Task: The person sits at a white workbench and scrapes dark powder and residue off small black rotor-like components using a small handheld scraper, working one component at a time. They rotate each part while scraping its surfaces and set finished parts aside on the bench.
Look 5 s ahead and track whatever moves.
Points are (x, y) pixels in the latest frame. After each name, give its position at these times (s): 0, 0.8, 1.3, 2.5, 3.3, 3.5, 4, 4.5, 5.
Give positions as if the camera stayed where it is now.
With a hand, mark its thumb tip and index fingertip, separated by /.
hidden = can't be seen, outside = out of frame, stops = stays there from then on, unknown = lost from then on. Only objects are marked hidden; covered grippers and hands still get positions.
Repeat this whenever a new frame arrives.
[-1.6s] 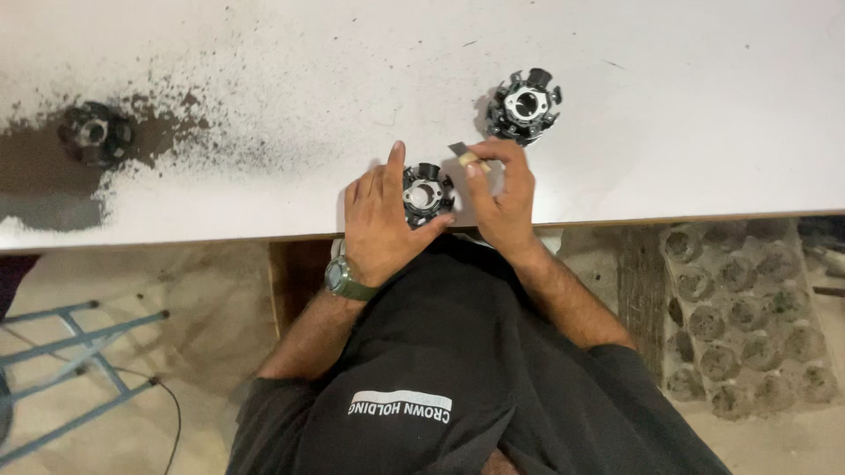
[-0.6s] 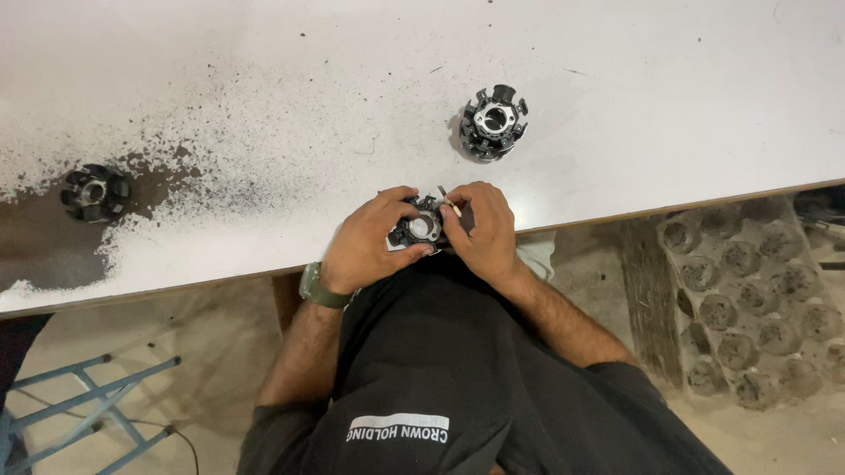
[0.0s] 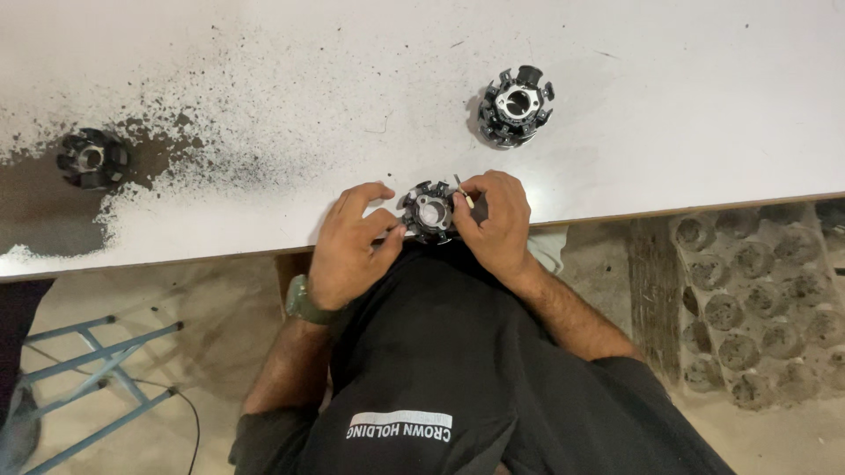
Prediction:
small scraper blade with taped grip: (465, 194) (464, 215) (471, 207) (467, 215) (469, 214) (470, 216) (471, 219) (466, 220) (464, 218)
left hand: (398, 230)/(392, 226) (441, 224)/(436, 208) (436, 211)/(432, 201) (441, 207)/(434, 201) (440, 210)/(432, 204) (442, 208)/(434, 203) (439, 212)/(432, 206) stops
right hand: (458, 195)/(469, 187) (466, 222)/(473, 212) (462, 210)/(467, 198) (460, 213)/(463, 204) (465, 217)/(471, 206) (464, 218)/(469, 208) (463, 220)/(468, 210) (459, 218)/(459, 212) (454, 215)/(454, 206)

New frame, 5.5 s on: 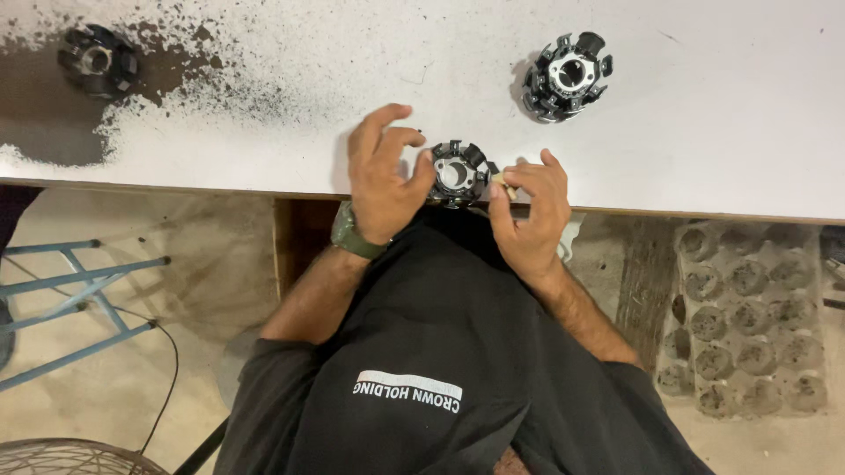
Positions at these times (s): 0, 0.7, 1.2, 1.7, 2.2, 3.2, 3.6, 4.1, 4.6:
small scraper blade with taped grip: (503, 185) (492, 176) (494, 177) (490, 176) (481, 184) (479, 182) (471, 175) (488, 175) (479, 177)
left hand: (426, 156)/(422, 149) (451, 165)/(444, 155) (444, 161)/(446, 152) (449, 167)/(454, 153) (446, 166)/(450, 153) (437, 171)/(438, 162) (438, 172)/(439, 164) (417, 149)/(418, 139) (412, 151)/(405, 136)
right hand: (497, 183)/(509, 174) (485, 173)/(489, 164) (483, 174)/(490, 167) (482, 176)/(487, 167) (474, 182)/(480, 174) (471, 182)/(477, 175) (469, 181)/(471, 173) (488, 189)/(479, 179) (456, 217)/(460, 185)

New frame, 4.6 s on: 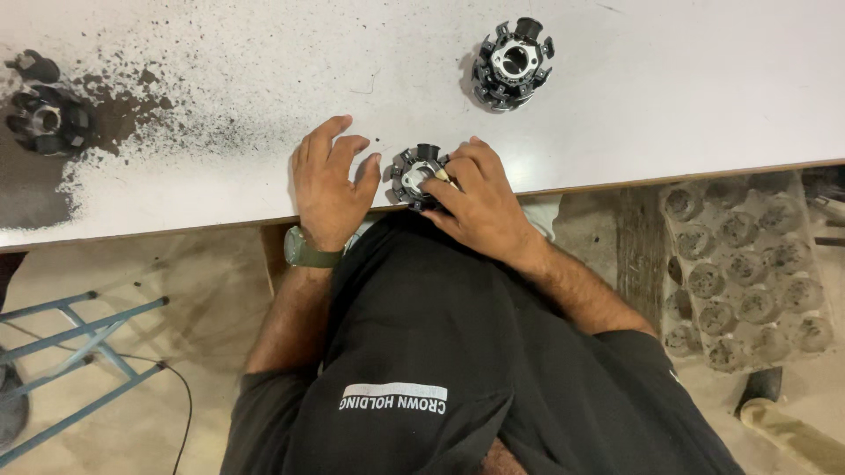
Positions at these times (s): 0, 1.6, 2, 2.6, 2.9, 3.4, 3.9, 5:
small scraper blade with taped grip: (444, 175) hidden outside (330, 116) (334, 183) (466, 132) (458, 141) (447, 146)
dusty black rotor: (48, 120) (48, 120) (48, 120) (48, 120) (48, 120) (59, 114) (183, 111) (421, 173)
left hand: (372, 160)/(363, 146) (381, 166)/(370, 152) (384, 162)/(373, 146) (409, 248)/(407, 203) (251, 241)/(231, 209) (116, 117)/outside (226, 140)/(119, 66) (419, 205)/(430, 155)

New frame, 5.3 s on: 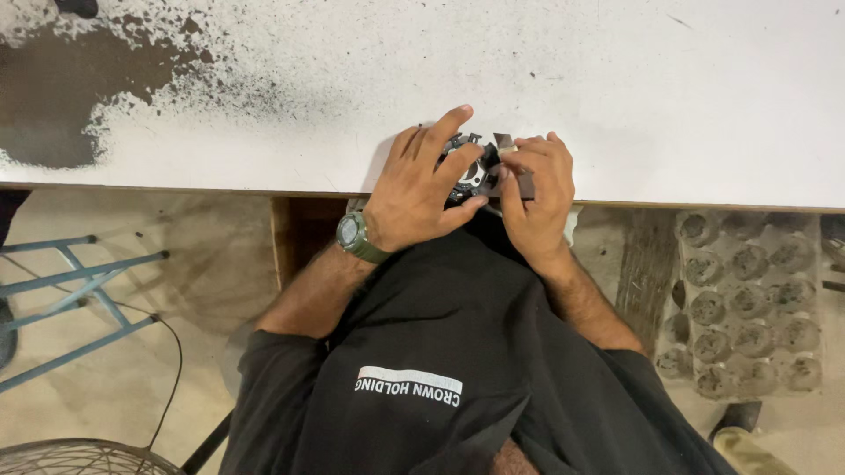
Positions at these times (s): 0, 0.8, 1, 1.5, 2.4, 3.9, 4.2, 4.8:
small scraper blade with taped grip: (506, 146) (501, 190) (501, 189) (497, 186) (499, 186) (504, 172) (503, 173) (499, 190)
left hand: (476, 199)/(476, 149) (466, 170)/(468, 157) (466, 171)/(466, 161) (472, 177)/(471, 167) (468, 173)/(463, 166) (461, 161)/(457, 146) stops
right hand: (509, 172)/(508, 155) (491, 183)/(499, 175) (492, 182)/(496, 174) (488, 182)/(493, 172) (492, 185)/(497, 176) (496, 173)/(507, 167) (495, 172)/(505, 164) (489, 185)/(497, 180)

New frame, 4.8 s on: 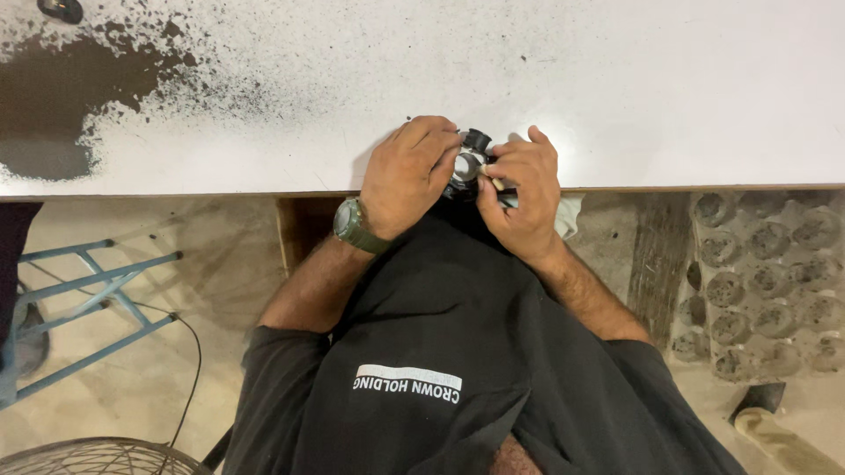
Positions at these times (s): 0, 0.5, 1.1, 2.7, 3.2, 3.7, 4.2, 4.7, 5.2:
small scraper blade with taped grip: (494, 179) (491, 175) (490, 176) hidden (594, 115) (534, 145) (512, 145) (507, 131) (506, 137)
dusty black rotor: (465, 165) (461, 164) (457, 164) hidden outside stops
small black bobbin piece: hidden hidden hidden hidden (407, 118) (403, 123) (403, 122) (476, 155) (485, 159)
small black bobbin piece with metal center: (59, 8) hidden hidden (270, 25) (428, 102) stops
left hand: (453, 150)/(455, 137) (446, 160)/(448, 147) (447, 164)/(449, 153) (291, 50)/(290, 9) (434, 133)/(427, 59) (417, 141)/(386, 92) (396, 140)/(411, 98) (478, 179)/(473, 141) (466, 179)/(480, 153)

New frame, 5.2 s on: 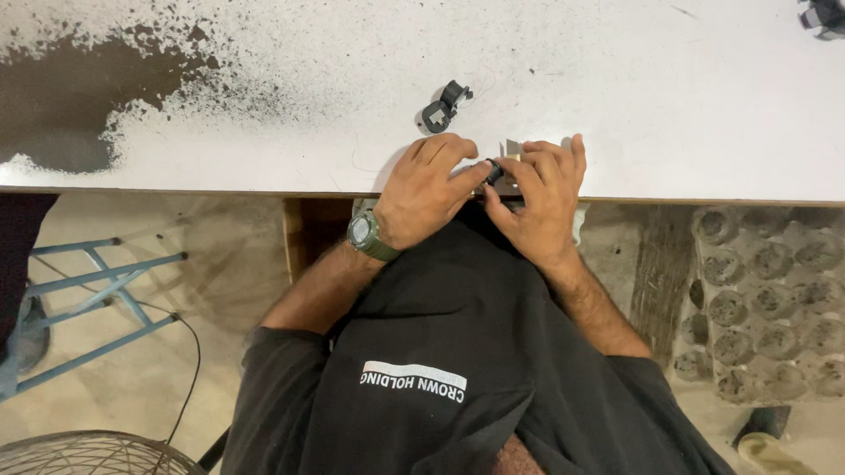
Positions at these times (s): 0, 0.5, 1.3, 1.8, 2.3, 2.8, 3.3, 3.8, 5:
small scraper blade with taped grip: (512, 150) (519, 148) (501, 200) (500, 201) (501, 204) (501, 205) (501, 204) (501, 211) (513, 149)
left hand: (472, 190)/(486, 165) (466, 185)/(469, 171) (471, 183)/(475, 172) (477, 184)/(477, 176) (473, 182)/(472, 175) (479, 188)/(479, 180) (472, 182)/(469, 177) (471, 183)/(473, 175) (471, 180)/(487, 148)
right hand: (488, 189)/(500, 162) (490, 188)/(506, 164) (495, 197)/(494, 190) (494, 195)/(496, 189) (494, 195)/(495, 189) (492, 196)/(494, 189) (494, 194)/(497, 190) (494, 194)/(494, 195) (491, 186)/(500, 164)

